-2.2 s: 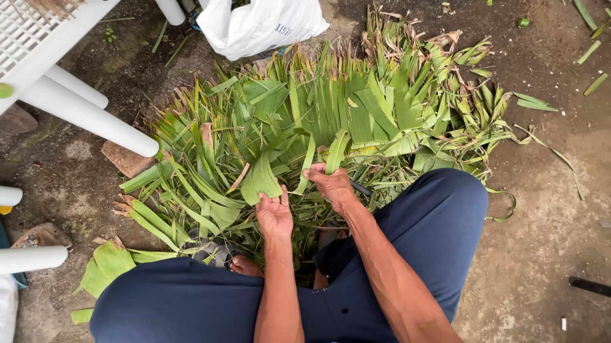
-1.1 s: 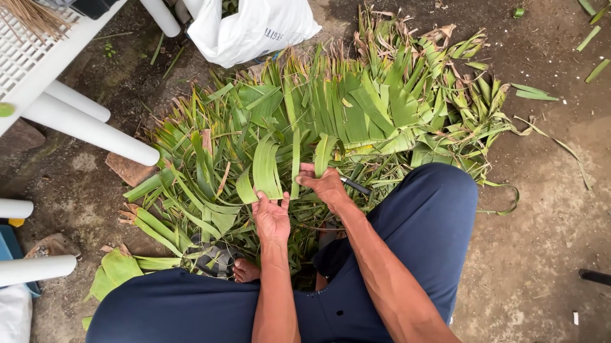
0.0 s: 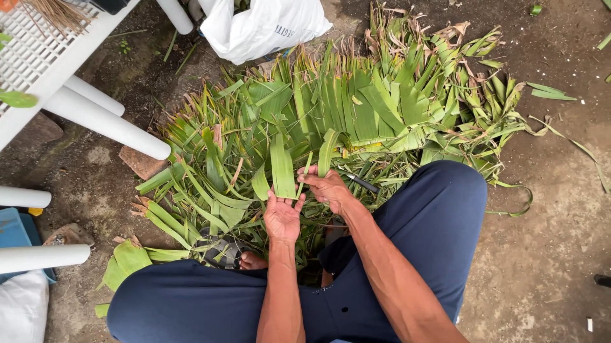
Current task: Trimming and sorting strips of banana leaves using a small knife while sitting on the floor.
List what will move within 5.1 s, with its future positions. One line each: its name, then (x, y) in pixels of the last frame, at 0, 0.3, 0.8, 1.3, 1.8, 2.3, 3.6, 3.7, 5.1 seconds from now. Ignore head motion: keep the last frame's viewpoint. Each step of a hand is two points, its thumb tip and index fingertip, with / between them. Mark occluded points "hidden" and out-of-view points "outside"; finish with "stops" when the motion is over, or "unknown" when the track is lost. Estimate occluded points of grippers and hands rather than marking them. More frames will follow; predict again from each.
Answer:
bunch of trimmed banana leaf strips: (327, 152) (329, 150) (322, 152) (332, 149) (320, 156) stops
left hand: (269, 191)/(276, 181) (270, 191)/(275, 181) (280, 194)/(273, 188) (278, 194)/(272, 188) (276, 195)/(271, 190) (279, 194)/(274, 189) (286, 195)/(282, 190) (286, 194)/(282, 190) (286, 193)/(286, 193)
right hand: (299, 181)/(300, 175) (301, 179)/(302, 173) (300, 180)/(313, 171) (309, 171)/(309, 170) (297, 181)/(298, 181) (290, 184)/(295, 176) (299, 190)/(297, 185) (299, 193)/(297, 186) (298, 187)/(301, 187)

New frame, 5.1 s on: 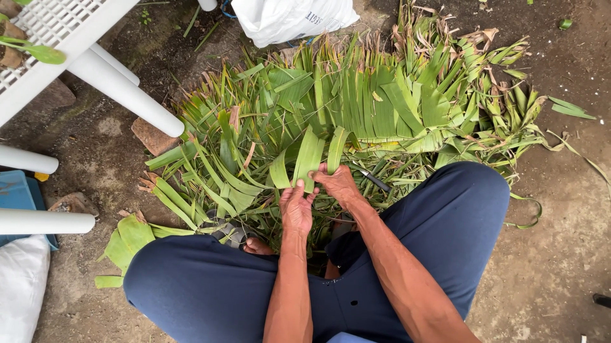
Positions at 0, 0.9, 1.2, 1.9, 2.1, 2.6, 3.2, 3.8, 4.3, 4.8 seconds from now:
bunch of trimmed banana leaf strips: (336, 149) (334, 148) (333, 149) (421, 111) (420, 126) (337, 158) (384, 150) (343, 157) (332, 157) (326, 158)
wide banana leaf piece: (308, 158) (308, 157) (306, 158) (296, 169) (293, 165) (304, 165) (298, 156) (308, 159) stops
curved green banana leaf strip: (278, 171) (277, 171) (278, 171) (270, 177) (269, 179) (276, 175) (274, 182) (282, 174) stops
left hand: (299, 182)/(299, 182) (304, 181)/(300, 177) (306, 180)/(301, 176) (289, 185)/(288, 186) (286, 183)/(286, 188) (290, 184)/(295, 188) (291, 186)/(294, 202) (308, 185)/(306, 188) (303, 184)/(303, 185) (292, 184)/(294, 185)
right hand: (314, 176)/(316, 177) (312, 179)/(317, 182) (312, 179)/(317, 183) (413, 93)/(416, 91) (370, 126)/(368, 127) (308, 184)/(311, 183) (350, 151)/(349, 156) (324, 168)/(316, 170) (310, 184)/(316, 183) (303, 185)/(306, 181)

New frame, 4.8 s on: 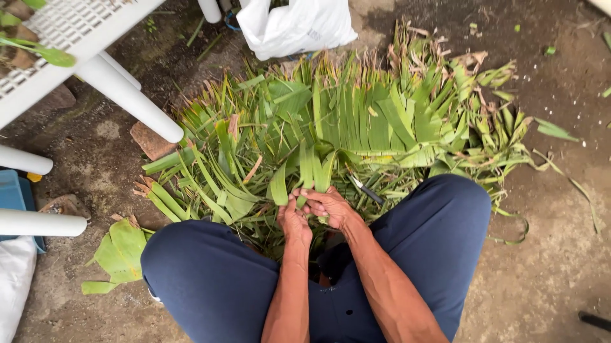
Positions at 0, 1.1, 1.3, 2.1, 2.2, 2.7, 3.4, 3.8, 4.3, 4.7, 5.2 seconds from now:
bunch of trimmed banana leaf strips: (325, 170) (342, 173) (336, 169) (346, 161) (348, 161) (337, 166) (331, 165) (332, 167) (332, 167) (323, 168) (346, 150)
wide banana leaf piece: (306, 168) (309, 177) (316, 170) (331, 170) (332, 170) (322, 172) hidden hidden hidden hidden hidden
curved green banana leaf strip: (279, 185) (278, 184) (280, 183) (276, 184) (274, 183) (277, 182) (300, 172) (304, 173) (305, 175) (297, 179) (315, 163)
left hand: (289, 193)/(291, 195) (290, 189)/(293, 191) (292, 193)/(298, 196) (275, 199)/(276, 192) (274, 195)/(275, 186) (277, 195)/(281, 187) (294, 194)/(297, 190) (295, 194)/(294, 187) (305, 212)/(301, 224) (297, 179)/(295, 177) (308, 171)/(307, 169)
right hand: (301, 194)/(304, 191) (318, 172)/(314, 183) (307, 181)/(312, 184) (327, 165)/(318, 163) (326, 165)/(317, 167) (313, 181)/(307, 176) (305, 180)/(306, 186) (306, 186)/(308, 185) (311, 190)/(314, 190) (308, 201)/(307, 197) (319, 171)/(320, 168)

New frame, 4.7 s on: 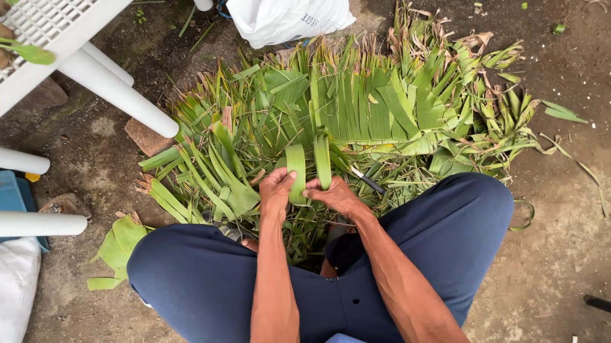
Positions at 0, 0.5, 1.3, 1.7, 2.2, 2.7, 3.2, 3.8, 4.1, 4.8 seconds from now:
bunch of trimmed banana leaf strips: (323, 160) (345, 141) (325, 13) (314, 18) outside (307, 3) (316, 12) (314, 41) (308, 48) (311, 45)
curved green banana leaf strip: (296, 171) (313, 156) (274, 49) (271, 44) (279, 37) (268, 41) (275, 44) (279, 71) stops
left hand: (296, 172)/(294, 170) (306, 163)/(306, 162) (282, 75)/(283, 65) (261, 55)/(261, 45) (269, 51)/(272, 42) (262, 39)/(262, 35) (271, 46)/(269, 45) (274, 83)/(271, 80) (274, 91)/(273, 85) (279, 86)/(276, 83)
right hand: (308, 194)/(307, 190) (318, 164)/(319, 160) (292, 49)/(291, 49) (288, 65)/(283, 57) (286, 39)/(289, 35) (282, 43)/(287, 43) (290, 54)/(290, 52) (287, 81)/(289, 78) (287, 88)/(289, 86) (289, 84)/(294, 87)

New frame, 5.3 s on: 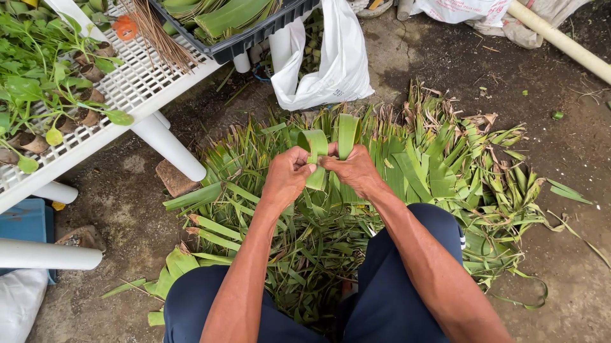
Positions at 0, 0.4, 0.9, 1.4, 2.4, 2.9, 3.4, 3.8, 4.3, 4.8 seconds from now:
bunch of trimmed banana leaf strips: (347, 135) (346, 139) (429, 110) (417, 184) (387, 207) (383, 206) (389, 211) (381, 211) (411, 215) (414, 204)
curved green banana leaf strip: (316, 156) (317, 158) (358, 159) (320, 230) (358, 218) (357, 218) (357, 219) (355, 221) (383, 215) (390, 215)
narrow banana leaf strip: hidden hidden hidden hidden (325, 217) (341, 212) (322, 220) (347, 213) (335, 223) (336, 230)
left hand: (313, 167)/(314, 165) (316, 180)/(317, 168) (319, 223)/(321, 216) (319, 246)/(314, 240) (335, 233)/(337, 253) (350, 235)/(342, 227) (322, 229)/(323, 233) (334, 226)/(343, 237) (342, 236)/(350, 246) (351, 250)/(351, 248)
right hand: (321, 164)/(323, 159) (316, 159)/(317, 152) (395, 113)/(399, 107) (378, 184)/(377, 195) (355, 223)/(362, 228) (354, 223)/(358, 228) (355, 219)/(360, 226) (348, 226)/(352, 230) (377, 211)/(379, 221) (389, 213)/(394, 218)

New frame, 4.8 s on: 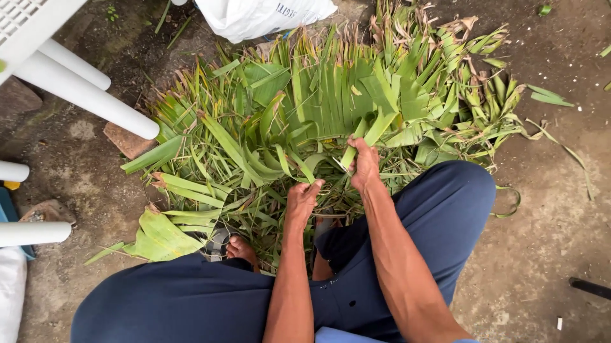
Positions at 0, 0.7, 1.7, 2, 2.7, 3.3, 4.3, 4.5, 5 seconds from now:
bunch of trimmed banana leaf strips: (378, 128) (335, 145) (344, 140) (343, 140) (346, 139) (335, 140) (368, 124) (396, 126) (378, 112)
narrow banana leaf strip: (303, 167) (310, 156) (319, 145) (318, 151) (313, 146) (311, 152) (305, 147) stops
left hand: (319, 184)/(320, 183) (314, 192)/(312, 187) (316, 170)/(315, 168) (306, 170)/(307, 171) (309, 172)/(307, 170) (288, 161)/(284, 148) (301, 186)/(302, 185) (300, 185)/(301, 183) (296, 182)/(297, 180)
right hand: (352, 140)/(359, 146) (314, 171)/(318, 170) (321, 163)/(327, 162) (321, 161)/(325, 163) (322, 154)/(323, 165) (313, 169)/(313, 162) (363, 127)/(352, 130) (380, 122)/(367, 124) (360, 116)/(348, 125)

